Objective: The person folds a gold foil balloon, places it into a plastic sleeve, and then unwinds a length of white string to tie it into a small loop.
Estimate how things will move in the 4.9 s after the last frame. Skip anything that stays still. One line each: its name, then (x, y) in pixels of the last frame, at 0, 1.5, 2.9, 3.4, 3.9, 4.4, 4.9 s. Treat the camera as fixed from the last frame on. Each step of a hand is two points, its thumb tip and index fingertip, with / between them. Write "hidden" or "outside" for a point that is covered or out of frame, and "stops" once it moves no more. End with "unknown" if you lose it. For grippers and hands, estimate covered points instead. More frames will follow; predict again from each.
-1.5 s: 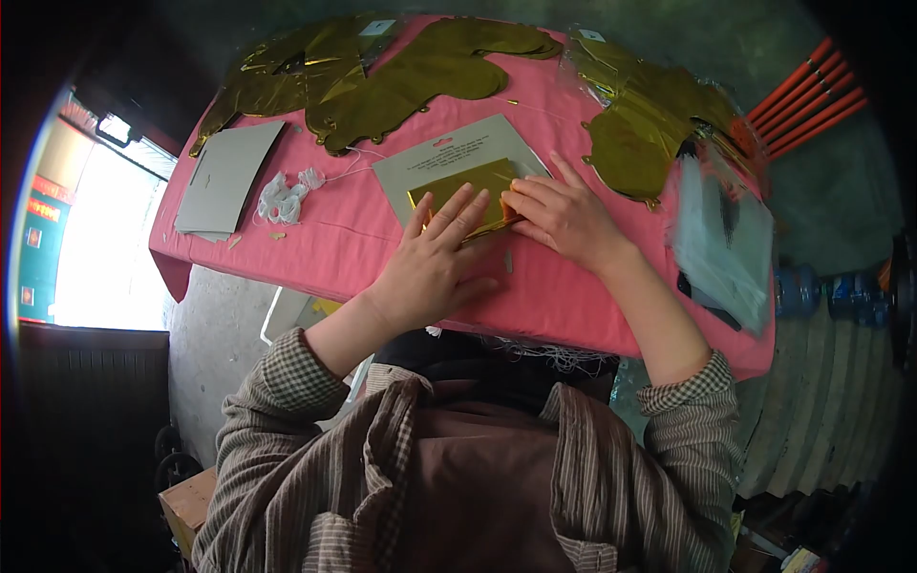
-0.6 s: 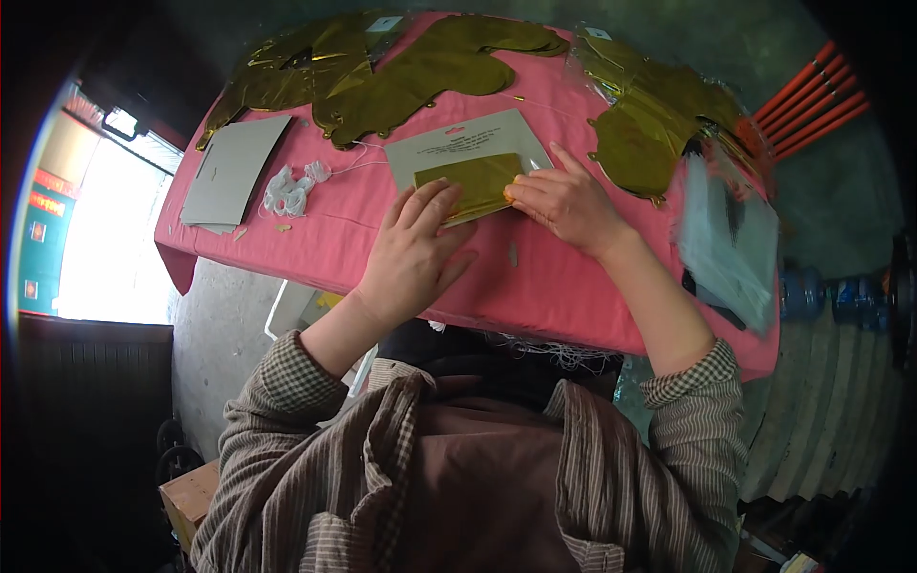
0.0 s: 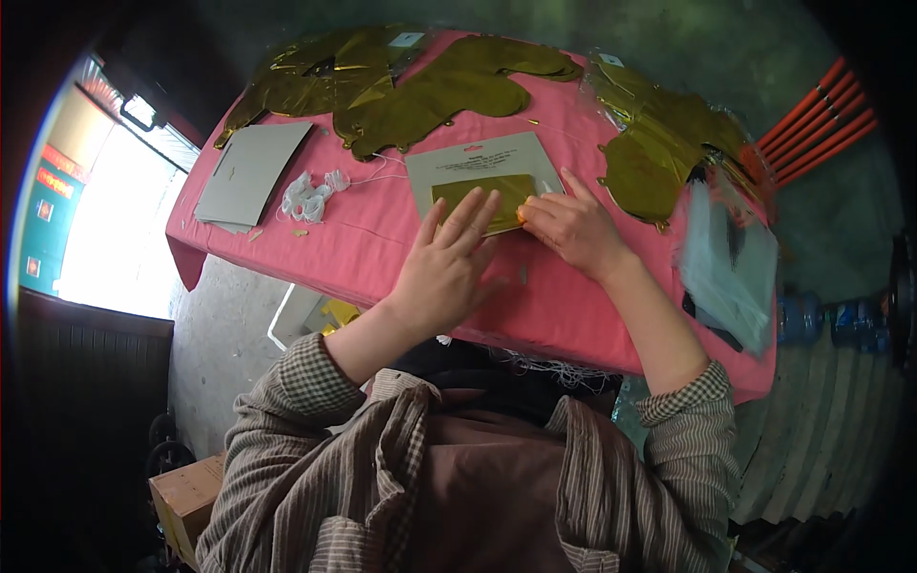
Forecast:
left hand: (498, 281)/(493, 241) (501, 293)/(506, 249) (498, 295)/(514, 253) (511, 291)/(514, 248) (510, 300)/(520, 247) (482, 282)/(500, 247) (472, 222)/(478, 209)
right hand: (532, 229)/(529, 213) (564, 206)/(569, 201) (561, 221)/(567, 215) (544, 233)/(554, 231) (541, 227)/(551, 231) (562, 241)/(565, 234) (494, 258)/(493, 249)

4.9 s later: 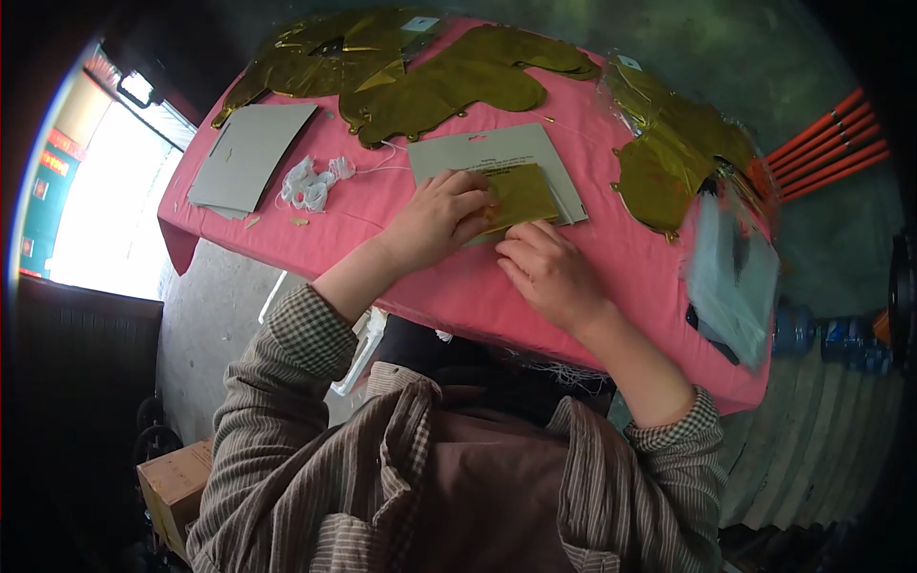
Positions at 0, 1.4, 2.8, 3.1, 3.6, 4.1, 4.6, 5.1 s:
left hand: (484, 221)/(491, 208) (486, 226)/(494, 209) (478, 233)/(490, 216) (476, 231)/(489, 215) (479, 233)/(483, 221) (472, 251)/(470, 232) (460, 271)/(473, 231) (441, 255)/(450, 209)
right hand: (506, 261)/(506, 252) (509, 273)/(511, 269) (586, 235)/(595, 233) (626, 243)/(617, 227) (593, 237)/(594, 233) (587, 219)/(589, 223) (591, 248)/(592, 237) (586, 254)/(584, 247)

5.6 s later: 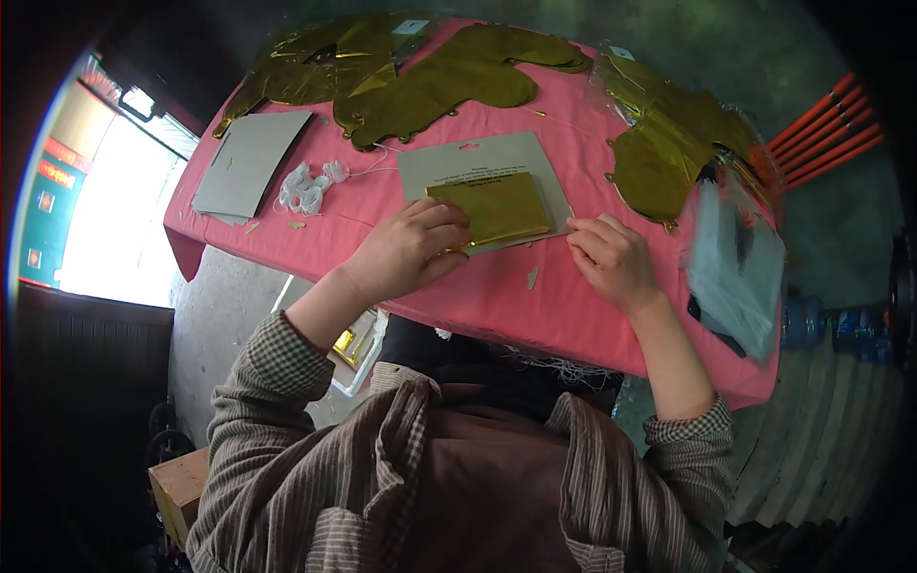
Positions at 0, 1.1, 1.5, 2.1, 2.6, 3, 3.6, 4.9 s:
plastic sleeve with card and folded gold balloon: (484, 192) (482, 197) (483, 197) (496, 182) (497, 176) (503, 172) (517, 153) (515, 146)
thin clear adhesive backing strip: hidden hidden (590, 237) (584, 238) (585, 240) (587, 242) (589, 244) (607, 261)
left hand: (458, 263)/(465, 239) (436, 248)/(428, 240) (415, 246)/(411, 220) (458, 172)/(438, 130) (494, 160)/(486, 120) (505, 128)/(493, 118) (501, 110)/(502, 85) (437, 151)/(443, 153)
right hand: (580, 245)/(579, 242) (563, 221)/(570, 220) (571, 218)/(585, 212) (573, 213)/(579, 206) (575, 219)/(579, 206) (581, 205)/(586, 191) (576, 201)/(582, 212) (576, 205)/(572, 207)

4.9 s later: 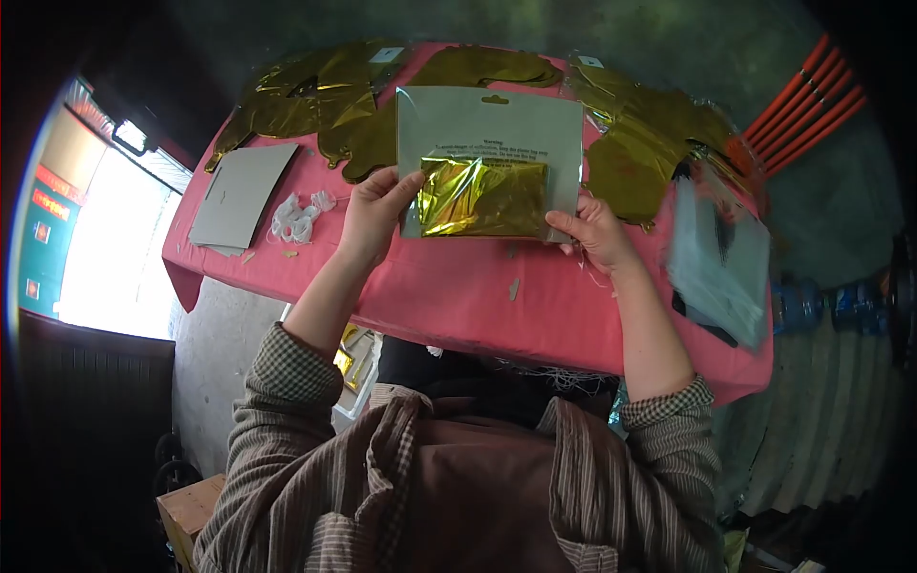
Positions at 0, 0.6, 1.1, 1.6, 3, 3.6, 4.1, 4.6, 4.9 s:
plastic sleeve with card and folded gold balloon: (487, 165) (486, 152) (480, 120) (418, 151) (315, 336) (331, 355) stops
thin clear adhesive backing strip: (585, 266) (589, 279) (556, 290) (499, 330) hidden (494, 303) hidden hidden hidden
left hand: (415, 176)/(421, 178) (437, 205)/(443, 205) (437, 210)/(457, 190) (323, 215)/(347, 184) (292, 343)/(299, 346) (322, 367)/(323, 365) (198, 275)/(193, 266) (283, 186)/(274, 167) (288, 205)/(287, 197)
right hand: (550, 215)/(546, 218) (554, 213)/(553, 224) (543, 200)/(536, 218) (491, 243)/(484, 267) unknown

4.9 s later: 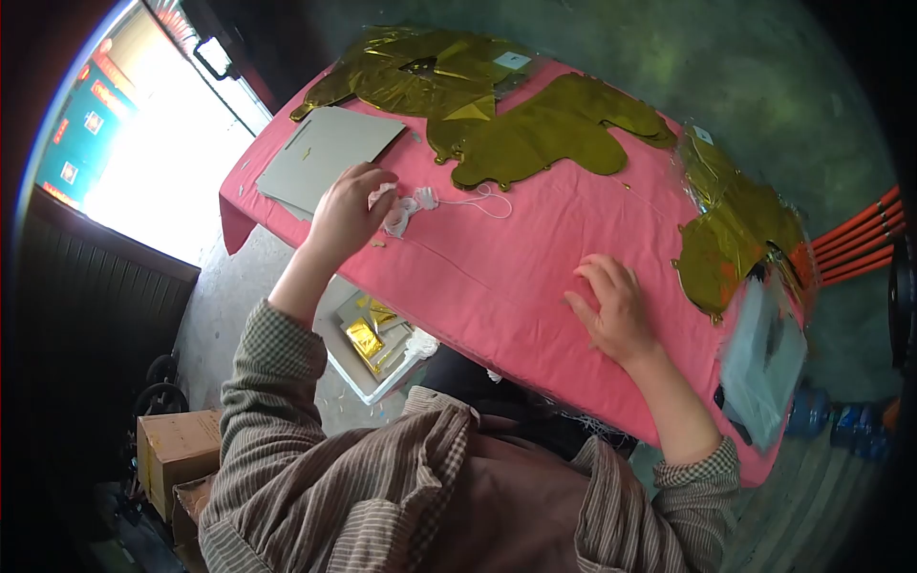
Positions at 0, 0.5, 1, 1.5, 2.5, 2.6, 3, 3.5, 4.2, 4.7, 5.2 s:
length of white string: hidden hidden hidden hidden (571, 298) (582, 303) (737, 212) (747, 185) (706, 289) (723, 305) (683, 354)
thin clear adhesive backing strip: hidden (629, 365) (613, 367) (617, 364) (612, 400) (614, 386) (643, 332) (643, 332) hidden hidden hidden
left hand: (392, 192)/(393, 183) (468, 373)/(476, 368) (517, 370)/(531, 348) (536, 349)/(546, 322) (565, 282)/(563, 282) (560, 282)/(562, 279) (535, 273)/(545, 248) (699, 165)/(722, 186) (679, 305)/(660, 334) (681, 295)/(666, 319) (677, 265)/(670, 293)
right hand: (579, 290)/(585, 267) (617, 316)/(629, 324) (616, 316)/(633, 333) (621, 314)/(631, 329) (589, 338)/(581, 337) (605, 333)/(596, 341) (784, 216)/(766, 196) (787, 219)/(774, 188) (710, 283)/(699, 256) (719, 343)/(703, 306) (694, 359)/(670, 332)

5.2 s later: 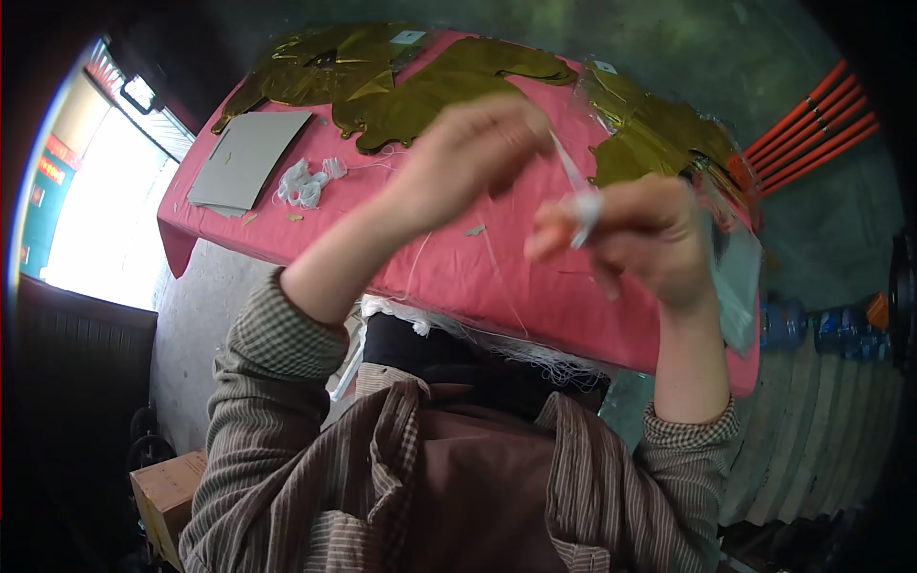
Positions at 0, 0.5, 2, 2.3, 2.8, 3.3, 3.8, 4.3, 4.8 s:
length of white string: (583, 212) (561, 225) (550, 180) (529, 212) (542, 183) (522, 196) (479, 212) hidden hidden
left hand: (540, 122)/(550, 159) (546, 124)/(555, 153) (525, 211)/(524, 216) (513, 202)/(513, 207) (508, 193)/(528, 196) (506, 201)/(524, 193) (460, 202)/(480, 196) (308, 157)/(310, 139) (341, 161)/(334, 155)
right hand: (597, 213)/(557, 190) (580, 210)/(546, 192) (560, 189)/(536, 173) (533, 219)/(517, 225) (552, 193)/(526, 173) (527, 226)/(519, 212) (498, 238)/(487, 223) (421, 211)/(420, 193) (568, 247)/(563, 246)

